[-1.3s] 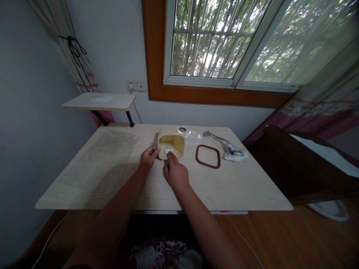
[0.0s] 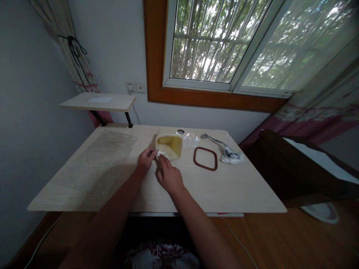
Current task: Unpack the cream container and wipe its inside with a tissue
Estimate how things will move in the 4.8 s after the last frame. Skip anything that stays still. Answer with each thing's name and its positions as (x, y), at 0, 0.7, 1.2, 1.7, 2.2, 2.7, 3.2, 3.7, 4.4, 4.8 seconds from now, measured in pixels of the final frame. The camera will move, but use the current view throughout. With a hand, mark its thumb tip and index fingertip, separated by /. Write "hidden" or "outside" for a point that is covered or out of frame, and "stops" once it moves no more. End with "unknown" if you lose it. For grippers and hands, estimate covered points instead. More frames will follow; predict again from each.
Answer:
white tissue: (160, 154) (161, 154) (164, 154) (170, 153) (160, 152) (169, 153) (160, 152) (168, 154) (160, 152) (164, 155)
right hand: (160, 170)/(159, 157) (162, 170)/(161, 157) (164, 169)/(165, 156) (171, 166)/(170, 156) (160, 165)/(160, 154) (168, 164)/(169, 155) (159, 167)/(160, 154) (171, 167)/(168, 157) (164, 163)/(162, 155) (170, 167)/(165, 159)

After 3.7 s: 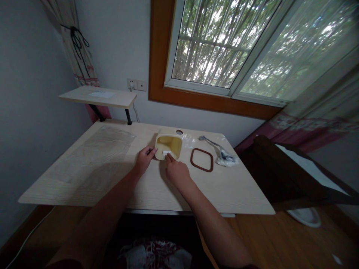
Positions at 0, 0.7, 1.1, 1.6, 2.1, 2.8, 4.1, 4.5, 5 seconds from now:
white tissue: (167, 153) (159, 151) (163, 153) (161, 151) (160, 146) hidden hidden hidden (160, 143)
right hand: (169, 165)/(167, 156) (162, 161)/(160, 154) (168, 165)/(163, 157) (163, 158)/(163, 159) (158, 153)/(162, 151) unknown

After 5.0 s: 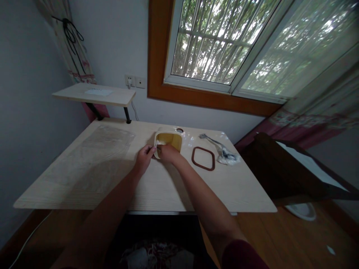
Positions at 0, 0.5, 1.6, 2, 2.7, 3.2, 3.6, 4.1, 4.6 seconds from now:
white tissue: (160, 143) (156, 152) (156, 142) (156, 144) (156, 149) (156, 147) (156, 143) stops
right hand: (157, 153)/(158, 150) (163, 161)/(156, 157) (154, 149)/(158, 149) unknown

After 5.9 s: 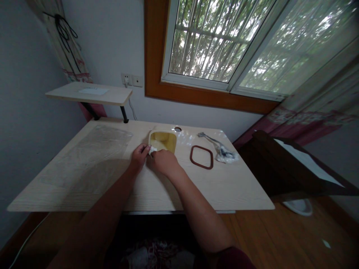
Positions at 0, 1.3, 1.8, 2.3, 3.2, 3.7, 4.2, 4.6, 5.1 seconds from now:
white tissue: (153, 149) (157, 142) (158, 142) (159, 142) hidden hidden (155, 140) (157, 143) (157, 143)
right hand: (153, 157)/(154, 158) (156, 149)/(160, 147) (160, 149)/(163, 145) (158, 148)/(160, 148) (155, 146)/(155, 143) (154, 146)/(154, 141) (155, 145)/(157, 145) (158, 147)/(160, 147) (159, 147)/(162, 146)

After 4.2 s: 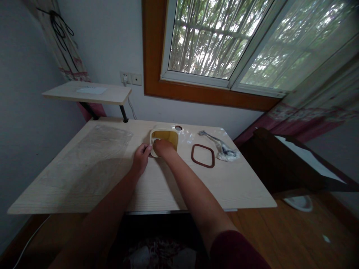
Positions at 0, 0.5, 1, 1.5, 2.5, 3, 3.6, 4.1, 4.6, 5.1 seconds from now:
white tissue: (156, 140) (157, 142) (157, 143) (157, 145) (155, 150) (156, 144) (157, 141) (159, 146) hidden hidden
left hand: (151, 145)/(150, 151) (152, 146)/(151, 152) (153, 146)/(152, 153) (153, 146)/(152, 152) (152, 147)/(151, 152) (152, 146)/(151, 152) (155, 147)/(153, 153) (157, 148)/(155, 154) stops

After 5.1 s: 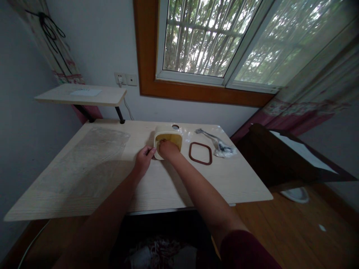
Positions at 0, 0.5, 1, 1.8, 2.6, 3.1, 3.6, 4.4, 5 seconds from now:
right hand: (160, 146)/(162, 145) (163, 147)/(164, 149) (159, 147)/(162, 146) (155, 153)/(157, 151) (162, 156)/(163, 155) (161, 149)/(163, 150) (159, 151)/(162, 149) (159, 149)/(162, 150) (159, 159)/(158, 155)

